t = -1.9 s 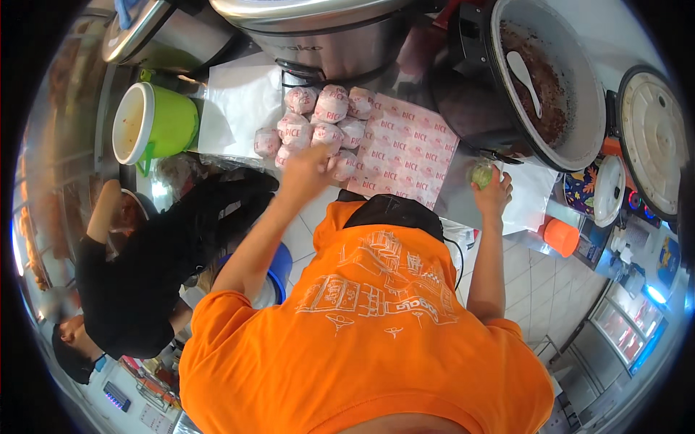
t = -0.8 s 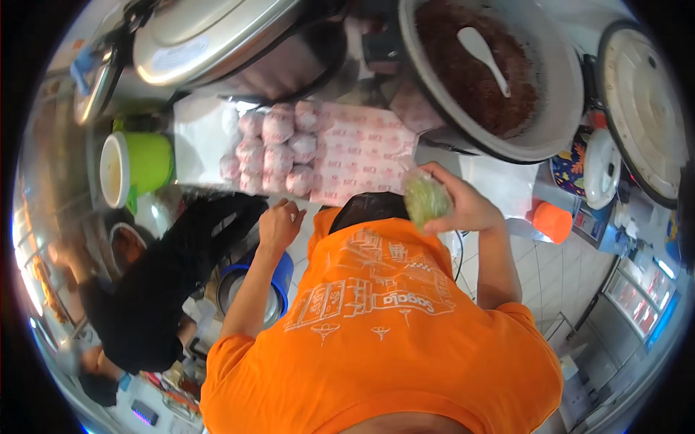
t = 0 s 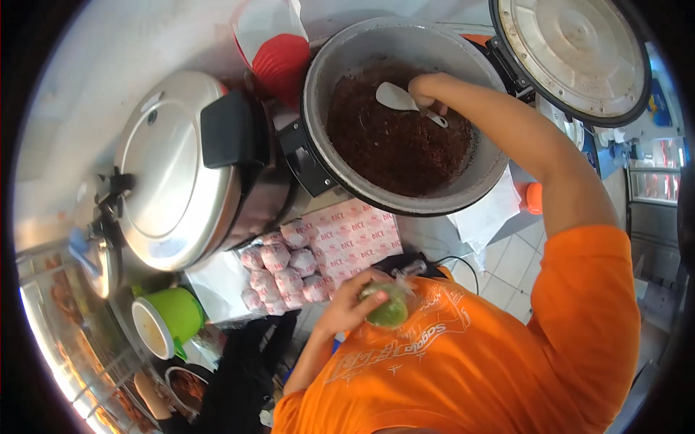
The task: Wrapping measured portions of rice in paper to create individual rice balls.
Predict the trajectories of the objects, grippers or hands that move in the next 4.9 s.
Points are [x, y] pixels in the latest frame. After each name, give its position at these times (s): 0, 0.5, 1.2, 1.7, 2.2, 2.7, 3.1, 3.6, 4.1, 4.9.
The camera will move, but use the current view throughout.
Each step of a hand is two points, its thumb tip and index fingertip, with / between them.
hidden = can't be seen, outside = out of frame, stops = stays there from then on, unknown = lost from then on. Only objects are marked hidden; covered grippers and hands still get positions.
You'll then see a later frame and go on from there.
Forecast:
small green measuring bowl with plastic liner: [386, 305] [371, 308] [376, 295] [384, 268] [392, 262] [387, 257] [363, 237] [427, 98] [420, 93] [398, 81]
white plastic rice paddle: [406, 102] [389, 95] [384, 138] [393, 126] [402, 112] [433, 143] [447, 158] [511, 99] [514, 157] [449, 103]
left hand: [385, 291]/[388, 280] [367, 293]/[372, 279] [373, 277]/[373, 268] [374, 248]/[354, 212] [384, 239]/[363, 205] [375, 236]/[360, 209] [351, 198]/[352, 181] [437, 115]/[421, 101] [456, 149]/[442, 140] [414, 67]/[403, 62]
right hand: [425, 109]/[431, 103] [417, 100]/[413, 95] [407, 132]/[408, 131] [363, 146]/[363, 142] [426, 110]/[424, 111] [462, 151]/[454, 151] [471, 150]/[469, 148] [529, 136]/[522, 121] [513, 180]/[502, 168] [460, 146]/[460, 109]

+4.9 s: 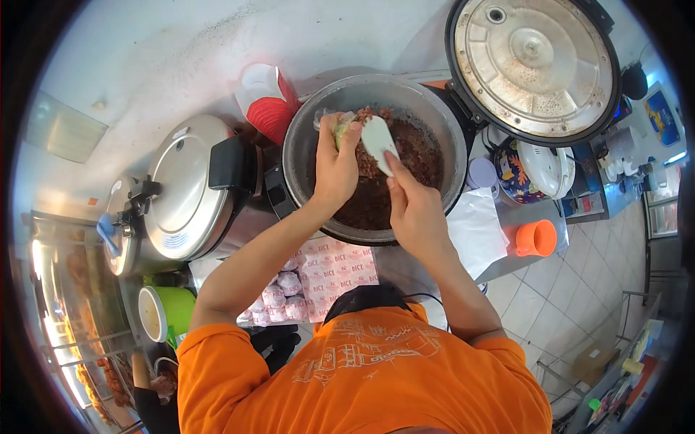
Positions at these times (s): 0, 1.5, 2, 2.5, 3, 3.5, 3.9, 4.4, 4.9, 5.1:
small green measuring bowl with plastic liner: [343, 131] [346, 165] [360, 144] [353, 161] [358, 165] [430, 179] [369, 292] [327, 282] [340, 278] [392, 269]
white plastic rice paddle: [381, 145] [366, 150] [362, 137] [354, 160] [416, 147] [376, 153] stops
molded portion of red rice: hidden [348, 161] [365, 143] [362, 150] [359, 159] [431, 180] [367, 292] [345, 290] [327, 289] [327, 289]
left hand: [351, 119]/[351, 115] [322, 141]/[335, 135] [334, 126]/[340, 116] [329, 133]/[342, 125] [293, 139]/[350, 126] [332, 149]/[325, 139] [323, 273]/[321, 250] [324, 292]/[317, 249] [319, 249]/[317, 240] [321, 253]/[320, 245]
right hand: [391, 182]/[388, 150] [399, 173]/[391, 156] [386, 170]/[375, 161] [386, 188]/[378, 165] [397, 148]/[388, 139] [453, 158]/[420, 145] [390, 261]/[363, 271] [332, 284]/[329, 261] [350, 284]/[349, 257] [390, 273]/[400, 248]

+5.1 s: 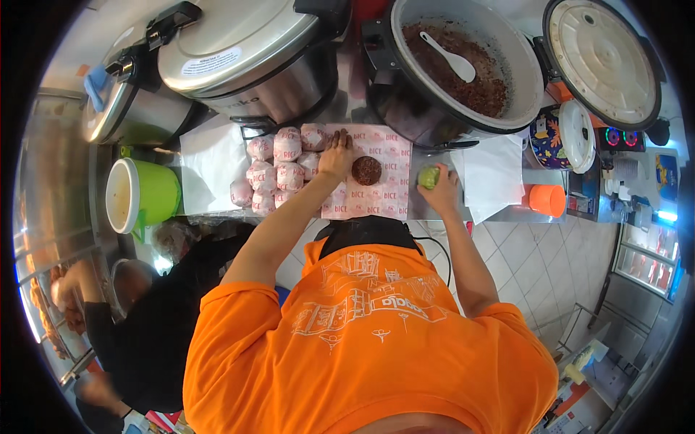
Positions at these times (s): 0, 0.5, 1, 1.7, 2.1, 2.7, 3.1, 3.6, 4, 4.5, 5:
small green measuring bowl with plastic liner: [429, 177] [446, 180] stops
left hand: [346, 146]/[346, 137] [349, 147]/[348, 134] [338, 159]/[352, 152] [364, 197]/[371, 170] [366, 196]/[369, 181] [353, 179]/[347, 169] [346, 166]/[342, 160] [351, 180]/[350, 174] [350, 176]/[351, 174] [353, 173]/[351, 171] [353, 167]/[352, 164]
right hand: [417, 184]/[435, 160] [380, 142]/[365, 125] [399, 162]/[389, 145] [400, 184]/[413, 156] [404, 177]/[415, 156] [387, 179]/[386, 176] [388, 167]/[388, 168] [389, 182]/[385, 175] [386, 172]/[385, 172] [385, 173]/[384, 169] [387, 162]/[385, 156]

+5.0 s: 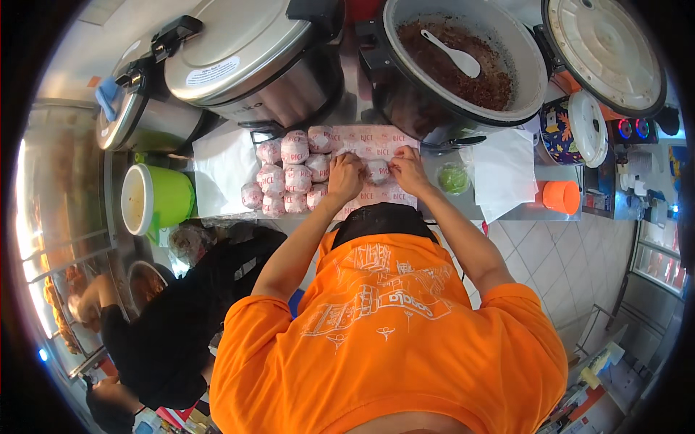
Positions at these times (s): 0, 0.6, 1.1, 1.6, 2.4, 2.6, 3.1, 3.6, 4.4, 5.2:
small green measuring bowl with plastic liner: [454, 179] [454, 179] [454, 179] [454, 179] [454, 179] [454, 179] [451, 172] [401, 193] [380, 199] [390, 191]
pink RICE-printed paper wrapper for a rice ball: [376, 170] [386, 178] [394, 183] [394, 161] [325, 157] [260, 156] [270, 163] stops
left hand: [362, 168]/[361, 165] [365, 185]/[357, 152] [382, 195]/[370, 161] [379, 168]/[378, 160] [327, 161]/[319, 148] [267, 155]/[254, 146] [273, 151]/[266, 149] [391, 190]/[390, 159] [372, 197]/[352, 183] [381, 187]/[365, 181]
right hand: [395, 162]/[393, 156] [394, 155]/[381, 147] [390, 158]/[380, 170] [399, 134]/[393, 139] [368, 150]/[356, 141] [407, 164]/[396, 155] [446, 179]/[458, 158] [422, 165]/[402, 159] [376, 161]/[364, 170] [393, 158]/[378, 169]

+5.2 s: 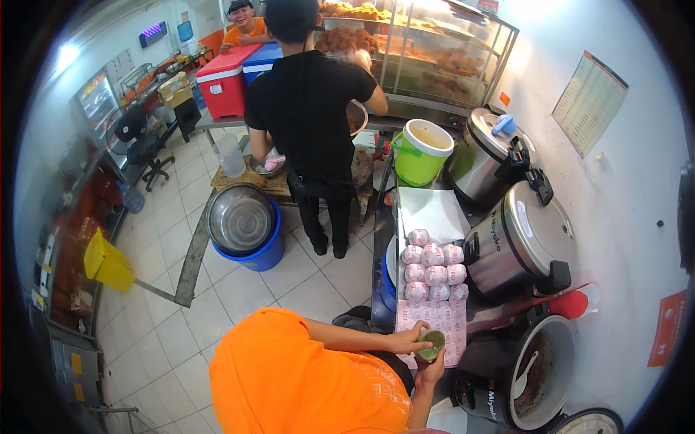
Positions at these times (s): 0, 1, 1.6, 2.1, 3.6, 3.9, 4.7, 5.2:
small green measuring bowl with plastic liner: [430, 345] [424, 339] [443, 335] [477, 327] [506, 360] [501, 372] [495, 376] [505, 368]
white plastic rice paddle: [523, 379] [523, 379] [523, 379] [520, 378] [511, 359] [516, 352] [508, 360] [512, 369]
left hand: [429, 338]/[427, 328] [421, 327]/[415, 330] [434, 330]/[428, 327] [457, 322]/[455, 325] [473, 353]/[494, 340] [469, 364]/[489, 352] [475, 372]/[493, 356] [487, 360]/[498, 353]
right hand: [447, 347]/[435, 338] [408, 357]/[423, 351] [523, 377]/[521, 378] [526, 368]/[518, 368] [512, 370]/[513, 375] [520, 361]/[518, 366] [508, 366]/[507, 374] [516, 374]/[511, 382]

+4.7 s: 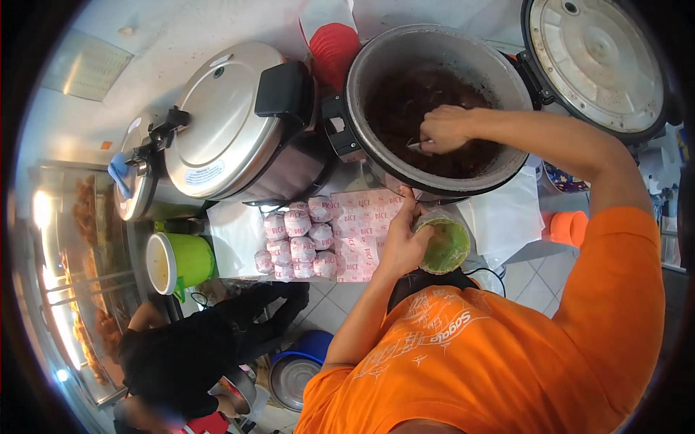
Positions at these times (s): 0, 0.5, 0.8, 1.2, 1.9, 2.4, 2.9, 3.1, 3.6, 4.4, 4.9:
small green measuring bowl with plastic liner: [441, 243] [426, 230] [357, 187] [443, 103] [367, 115] [350, 138] [388, 121] [411, 109] [406, 103] [427, 108] [359, 113]
white plastic rice paddle: [416, 145] [429, 141] [437, 113] [453, 73] [422, 123] [404, 143] [432, 89] [442, 112] [486, 106] [441, 115] [461, 130]
left hand: [429, 226]/[408, 183] [413, 215]/[403, 181] [325, 172]/[359, 150] [401, 77]/[414, 74] [321, 107]/[345, 79] [299, 137]/[317, 107] [384, 100]/[376, 87] [408, 81]/[399, 78] [386, 78]/[398, 71] [411, 72]/[429, 79] [327, 90]/[362, 83]
right hand: [424, 146]/[436, 140] [439, 135]/[449, 136] [455, 102]/[466, 116] [482, 98]/[481, 101] [428, 111]/[432, 109] [409, 132]/[420, 127] [456, 103]/[463, 107] [459, 142]/[464, 145] [509, 137]/[502, 117] [469, 153]/[455, 129] [485, 142]/[475, 127]

